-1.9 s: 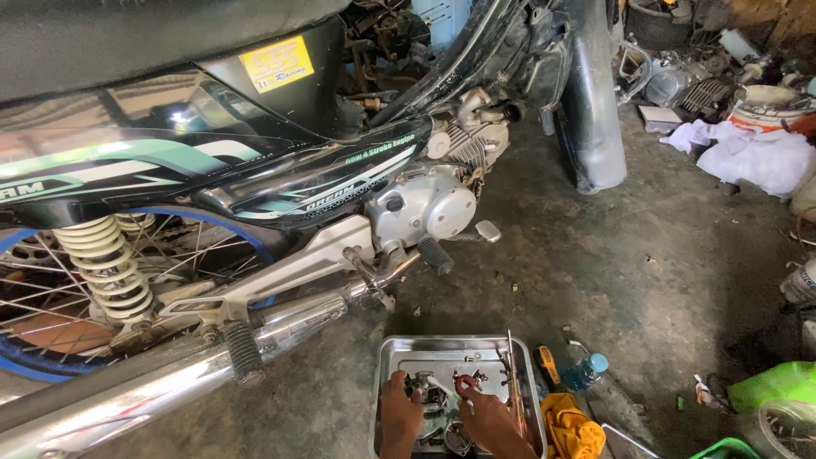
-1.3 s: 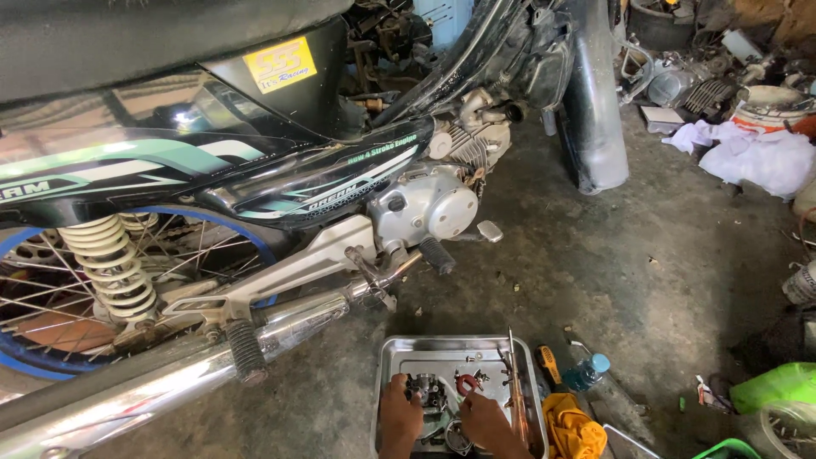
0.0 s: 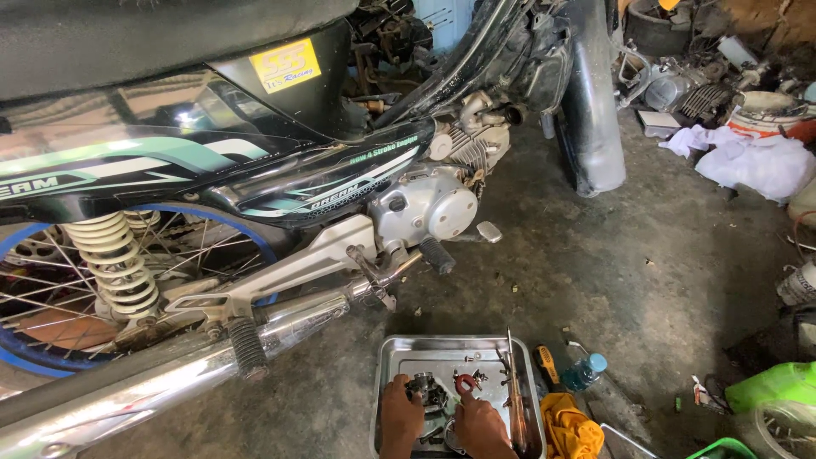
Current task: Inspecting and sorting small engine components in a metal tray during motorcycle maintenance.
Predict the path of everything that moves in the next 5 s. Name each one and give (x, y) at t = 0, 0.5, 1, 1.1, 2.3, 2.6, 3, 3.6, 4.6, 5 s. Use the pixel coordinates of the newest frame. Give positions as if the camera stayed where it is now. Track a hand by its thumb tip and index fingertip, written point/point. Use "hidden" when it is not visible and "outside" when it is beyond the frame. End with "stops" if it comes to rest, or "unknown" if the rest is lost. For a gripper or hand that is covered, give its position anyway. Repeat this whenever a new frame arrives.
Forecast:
right hand: (462, 409)/(463, 397) (461, 409)/(464, 402) (462, 413)/(465, 411) (462, 413)/(465, 406) (460, 418)/(448, 389) (465, 430)/(453, 393) (464, 425)/(448, 385) (467, 418)/(454, 391) (461, 426)/(455, 389) (460, 424)/(455, 395)

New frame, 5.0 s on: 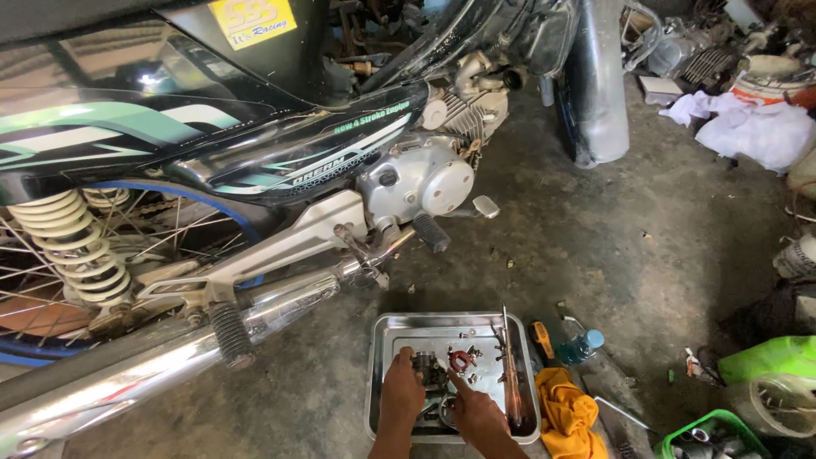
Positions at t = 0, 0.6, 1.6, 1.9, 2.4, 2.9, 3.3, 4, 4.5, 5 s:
right hand: (457, 403)/(452, 373) (463, 405)/(459, 371) (464, 407)/(458, 375) (463, 394)/(456, 368) (464, 403)/(458, 372) (464, 400)/(459, 374) (456, 403)/(440, 371) (455, 408)/(448, 379) (446, 404)/(442, 376) (451, 423)/(450, 380)

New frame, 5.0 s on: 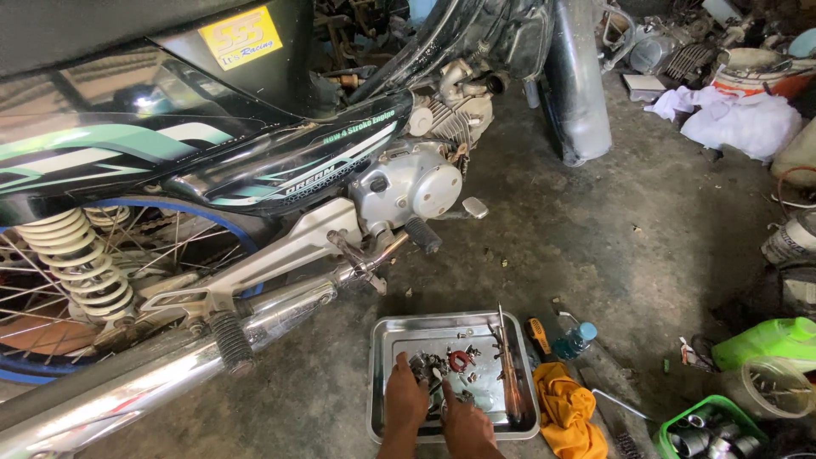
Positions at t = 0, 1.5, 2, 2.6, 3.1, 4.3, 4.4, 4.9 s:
white toothbrush: (444, 382) (460, 369) (451, 365) (440, 375) (438, 370) (446, 379) (450, 377) (443, 376)
left hand: (422, 385)/(403, 355) (423, 390)/(420, 354) (427, 377)/(411, 348) (417, 371)/(401, 342) stops
right hand: (449, 421)/(446, 379) (467, 401)/(467, 368) (460, 395)/(454, 368) (453, 402)/(441, 377) (449, 389)/(438, 369) (464, 397)/(447, 378) (467, 392)/(454, 374) (456, 401)/(444, 381)

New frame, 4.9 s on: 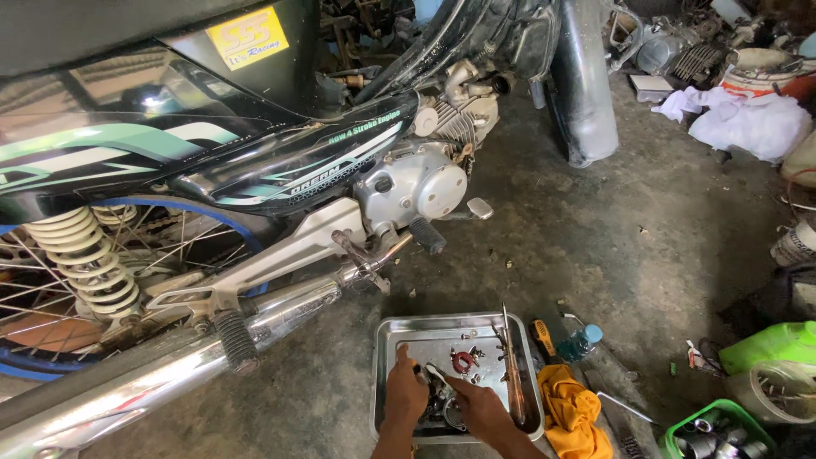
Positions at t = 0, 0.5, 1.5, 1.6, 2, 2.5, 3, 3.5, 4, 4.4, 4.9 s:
white toothbrush: (445, 377) (439, 380) (448, 380) (452, 381) (442, 377) (454, 381) (444, 376) (452, 377) (452, 374) (463, 372) (444, 375)
right hand: (458, 402)/(446, 382) (449, 397)/(441, 381) (467, 402)/(452, 381) (472, 400)/(456, 383) (458, 405)/(442, 379) (471, 400)/(457, 382) (465, 408)/(450, 373) (467, 400)/(457, 374) (466, 400)/(455, 373) (476, 392)/(464, 365) (460, 404)/(445, 371)

